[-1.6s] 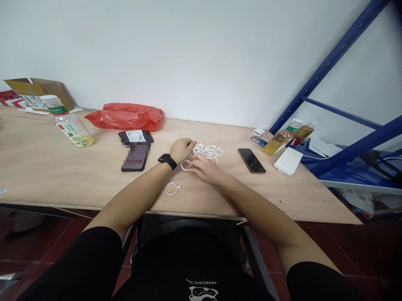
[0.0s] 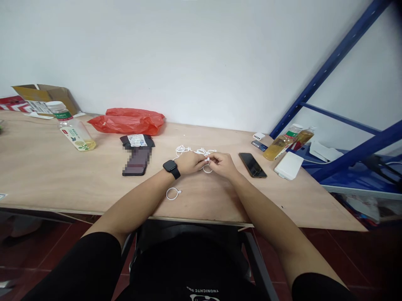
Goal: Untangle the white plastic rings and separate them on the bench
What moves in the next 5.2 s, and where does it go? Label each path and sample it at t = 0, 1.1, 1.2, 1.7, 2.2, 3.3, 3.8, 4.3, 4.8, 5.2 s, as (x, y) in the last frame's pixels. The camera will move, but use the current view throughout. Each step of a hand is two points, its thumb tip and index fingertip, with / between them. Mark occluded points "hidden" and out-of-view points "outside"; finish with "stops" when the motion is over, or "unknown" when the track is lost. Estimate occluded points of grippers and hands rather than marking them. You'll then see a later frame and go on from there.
tangled pile of white plastic rings: (200, 153) (206, 157) (206, 157) (202, 159) (200, 157) (201, 158) (197, 155) (182, 150) (185, 151) (175, 148)
white plastic ring: (172, 193) (183, 179) (191, 165) (207, 167) (207, 167) hidden hidden hidden hidden hidden
white plastic ring: hidden hidden hidden hidden hidden hidden hidden hidden (198, 146) (208, 147)
left hand: (208, 162)/(202, 166) (200, 149)/(197, 152) (198, 143)/(199, 151) (206, 157)/(202, 156) (206, 158)/(202, 162) (198, 156)/(194, 150) (198, 161)/(193, 147) (185, 150)/(179, 142) (189, 146)/(186, 143) (199, 155)/(198, 150)
right hand: (210, 162)/(205, 160) (186, 182)/(185, 183) (195, 164)/(196, 166) (206, 157)/(206, 155) (207, 158)/(203, 156) (203, 163)/(207, 148) (194, 166)/(198, 148) (180, 160)/(183, 143) (199, 146)/(202, 146) (210, 147)/(210, 149)

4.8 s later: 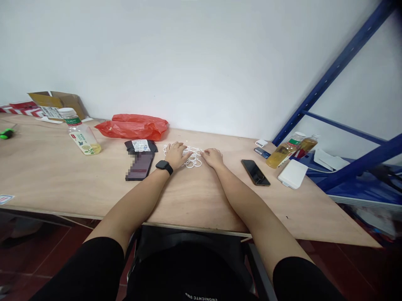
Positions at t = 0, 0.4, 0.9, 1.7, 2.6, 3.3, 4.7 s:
tangled pile of white plastic rings: (188, 156) (178, 154) (182, 155) stops
white plastic ring: (200, 152) (210, 153) (210, 164) (207, 167) (226, 163) stops
white plastic ring: hidden hidden hidden hidden (200, 163) (200, 165) (222, 158)
left hand: (191, 152)/(188, 148) (202, 161)/(200, 156) (211, 165)/(211, 162) (209, 161)/(207, 164) (199, 166)/(200, 167) (200, 161)/(197, 164) (189, 156)/(189, 157)
right hand: (201, 152)/(204, 152) (212, 154)/(212, 155) (211, 163)/(210, 163) (207, 164)/(204, 166) (203, 164)/(202, 164) (205, 167)/(201, 168) (226, 157)/(224, 156)

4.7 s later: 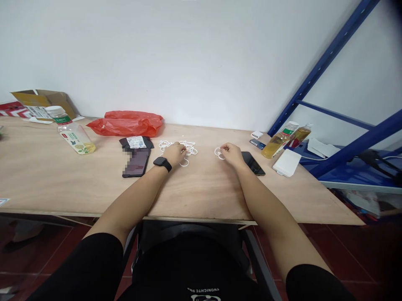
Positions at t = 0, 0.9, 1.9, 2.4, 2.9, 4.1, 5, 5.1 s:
white plastic ring: (184, 162) (198, 159) (215, 146) (217, 153) hidden hidden hidden hidden
white plastic ring: hidden hidden hidden (183, 156) (195, 157) (207, 149) hidden hidden
left hand: (185, 151)/(185, 151) (197, 155)/(196, 155) (184, 154)/(180, 153) (184, 152)/(183, 154) (197, 153)/(197, 152) (188, 150)/(186, 149) (197, 155)/(196, 152) (199, 155)/(198, 152)
right hand: (222, 150)/(220, 149) (200, 156)/(197, 152) (220, 147)/(217, 146) (221, 152)/(220, 153) (205, 155)/(202, 148) (213, 148)/(211, 148) (200, 160)/(198, 157) (198, 162)/(196, 158)

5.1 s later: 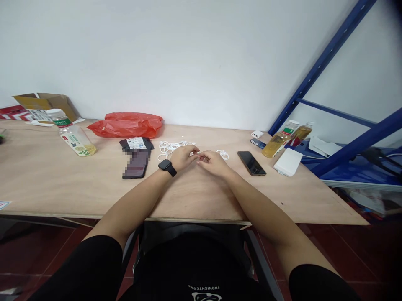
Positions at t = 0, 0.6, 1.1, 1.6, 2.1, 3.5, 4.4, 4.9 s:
white plastic ring: (195, 155) (204, 156) (202, 153) (204, 151) (217, 144) (218, 152) stops
white plastic ring: hidden hidden hidden hidden hidden (177, 164) (186, 170) (193, 163)
left hand: (199, 155)/(198, 152) (205, 156)/(201, 154) (202, 154)/(205, 146) (201, 155)/(201, 142) (191, 150)/(191, 147) (183, 156)/(179, 155) (185, 165)/(183, 166) (192, 158)/(194, 159)
right hand: (198, 162)/(197, 158) (196, 161)/(194, 157) (203, 152)/(206, 148) (203, 150)/(206, 149) (216, 142)/(219, 143) (227, 147)/(226, 147) (190, 167)/(189, 166) (198, 161)/(194, 158)

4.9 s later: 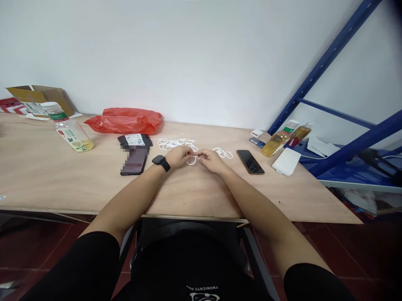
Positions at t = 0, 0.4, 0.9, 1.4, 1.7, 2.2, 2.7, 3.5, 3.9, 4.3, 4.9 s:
white plastic ring: (192, 161) (194, 157) (196, 158) (211, 153) (218, 158) hidden hidden hidden hidden (219, 161) (219, 161)
white plastic ring: hidden hidden hidden hidden (183, 155) (182, 155) (195, 153) (200, 154) (200, 152) (216, 151) hidden
left hand: (191, 156)/(193, 157) (194, 154)/(194, 154) (195, 154)/(196, 155) (181, 150)/(179, 148) (180, 151)/(182, 148) (181, 147)/(181, 148) (194, 149)/(196, 149) (199, 153)/(197, 149) (199, 160)/(198, 149) (185, 153)/(180, 151) (191, 150)/(190, 152)
right hand: (197, 159)/(193, 156) (198, 155)/(197, 153) (199, 156)/(199, 154) (218, 152)/(213, 151) (224, 150)/(220, 151) (211, 152)/(206, 152) (202, 153)/(199, 148) (206, 151)/(203, 151) (206, 150)/(204, 150) (220, 152)/(217, 151) (203, 155)/(200, 152)

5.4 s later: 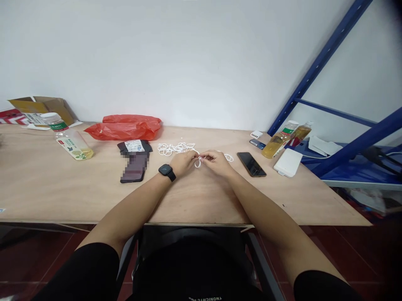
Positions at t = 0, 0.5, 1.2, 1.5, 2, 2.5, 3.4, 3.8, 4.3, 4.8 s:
white plastic ring: (197, 162) (197, 161) (203, 155) (216, 154) hidden hidden hidden hidden hidden hidden
white plastic ring: hidden hidden hidden hidden (197, 156) (199, 157) (207, 152) (211, 156) (210, 157) hidden
left hand: (197, 158)/(197, 158) (197, 157)/(197, 158) (195, 157)/(196, 156) (190, 160)/(190, 159) (200, 162)/(198, 154) (200, 159)/(198, 163) (203, 165)/(202, 154) (194, 162)/(192, 162) (194, 157)/(195, 157) (201, 161)/(198, 162)
right hand: (201, 159)/(197, 157) (202, 158)/(198, 156) (208, 154)/(205, 153) (222, 152)/(218, 151) (208, 156)/(202, 154) (200, 161)/(197, 158) (208, 151)/(207, 149) (216, 151)/(211, 149) (215, 156)/(210, 152) (203, 158)/(203, 157)

